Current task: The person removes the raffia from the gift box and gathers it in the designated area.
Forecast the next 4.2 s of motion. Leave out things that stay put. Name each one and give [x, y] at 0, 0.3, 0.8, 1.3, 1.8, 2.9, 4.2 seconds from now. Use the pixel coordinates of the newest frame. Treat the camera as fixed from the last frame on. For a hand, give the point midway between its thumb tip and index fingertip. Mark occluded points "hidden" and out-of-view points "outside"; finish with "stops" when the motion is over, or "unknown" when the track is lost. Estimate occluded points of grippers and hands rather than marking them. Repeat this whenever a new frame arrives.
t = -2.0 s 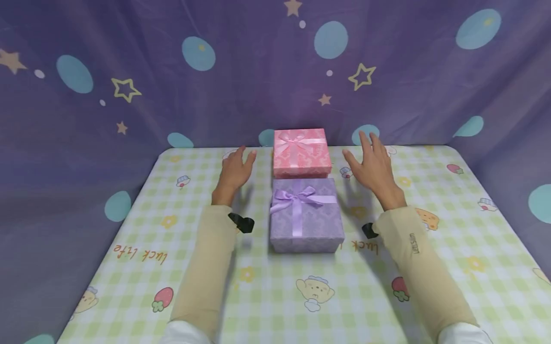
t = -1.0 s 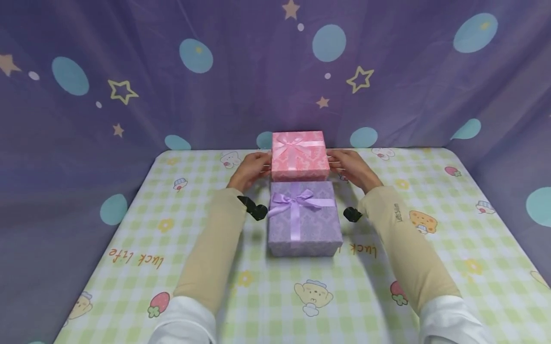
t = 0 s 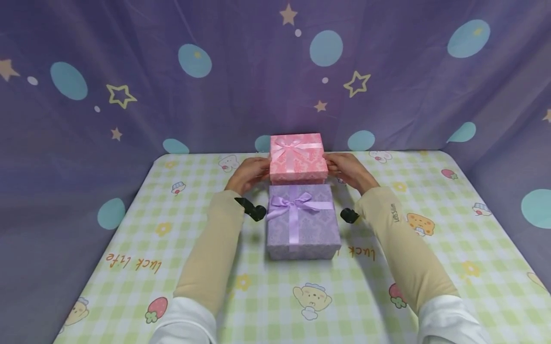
pink gift box lid: [298, 155] [297, 154] [298, 152] [298, 147] [297, 139] [297, 140] [266, 144]
left hand: [266, 162] [267, 161] [266, 157] [264, 151] [261, 142] [257, 132] [231, 140]
right hand: [317, 157] [317, 156] [317, 152] [318, 145] [319, 138] [324, 131] [290, 134]

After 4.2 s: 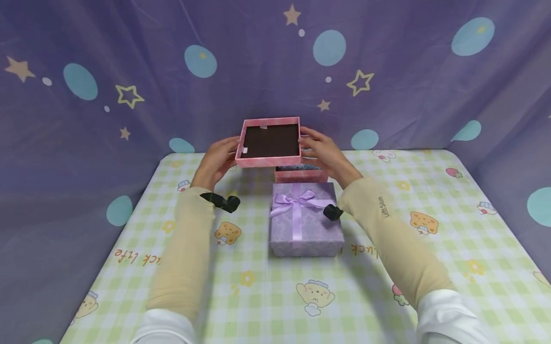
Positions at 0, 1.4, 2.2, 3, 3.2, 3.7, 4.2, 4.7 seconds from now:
pink gift box lid: [269, 142] [231, 157] [225, 170] stops
left hand: [236, 139] [201, 157] [194, 171] [196, 179] [196, 177] [182, 164] [210, 145] [251, 145]
right hand: [293, 133] [251, 152] [242, 168] [240, 171] [238, 173] [236, 152] [251, 135] [286, 133]

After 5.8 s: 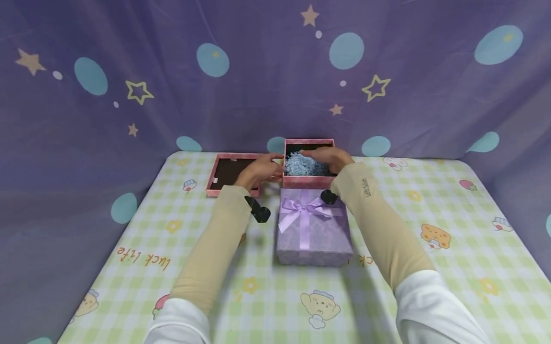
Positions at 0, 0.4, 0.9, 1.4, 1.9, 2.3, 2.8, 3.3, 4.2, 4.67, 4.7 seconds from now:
clump of blue raffia: [304, 165] [304, 165] [299, 164] [307, 159] [310, 152] [314, 146] [321, 137] [343, 132] [376, 144] [382, 157] [381, 158]
right hand: [300, 153] [293, 162] [295, 165] [303, 150] [312, 139] [318, 131] [327, 121] [347, 120] [381, 132] [385, 146] [385, 147]

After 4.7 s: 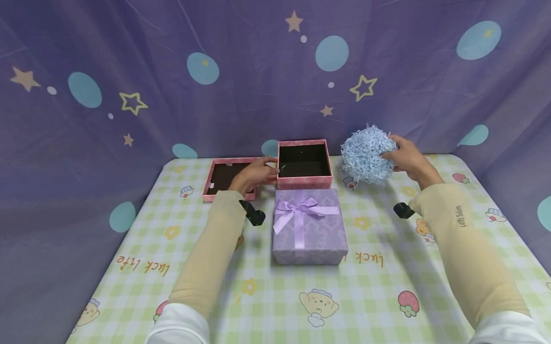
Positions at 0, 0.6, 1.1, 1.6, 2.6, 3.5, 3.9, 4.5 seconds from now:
clump of blue raffia: [368, 156] [367, 169] [367, 171] stops
left hand: [272, 166] [272, 166] [272, 166] [270, 167] [269, 195] [271, 205] stops
right hand: [375, 145] [372, 156] [368, 160] [373, 148] [332, 185] [328, 204] stops

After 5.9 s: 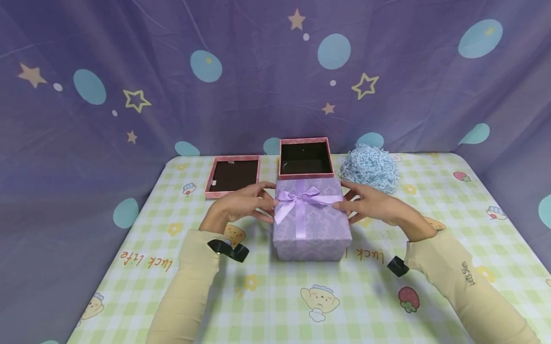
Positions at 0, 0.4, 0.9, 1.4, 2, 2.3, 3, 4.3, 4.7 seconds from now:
purple gift box lid: [311, 211] [311, 208] [311, 187] [311, 172] [310, 161] [305, 159] [298, 167] [263, 176] [250, 182]
left hand: [272, 196] [271, 191] [269, 176] [265, 163] [262, 156] [259, 158] [257, 163] [223, 173] [211, 179]
right hand: [330, 193] [332, 189] [337, 170] [337, 168] [340, 161] [338, 163] [331, 165] [292, 178] [277, 186]

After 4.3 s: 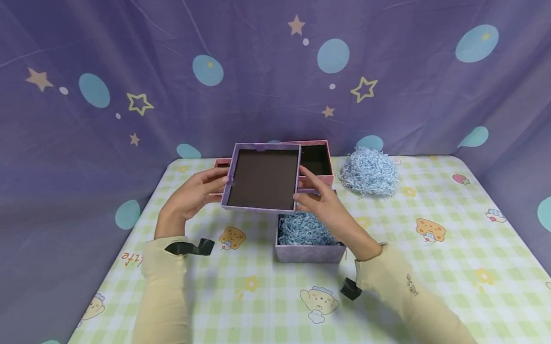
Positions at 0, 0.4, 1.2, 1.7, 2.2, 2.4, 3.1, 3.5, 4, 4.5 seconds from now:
purple gift box lid: [263, 178] [250, 183] [230, 200] [221, 210] [218, 220] [217, 224] [218, 230] stops
left hand: [224, 174] [212, 180] [193, 197] [186, 208] [184, 218] [184, 222] [186, 228] [186, 228] [180, 219] [189, 189]
right hand: [292, 180] [277, 187] [253, 207] [242, 218] [237, 228] [237, 231] [237, 235] [238, 236] [236, 230] [226, 218]

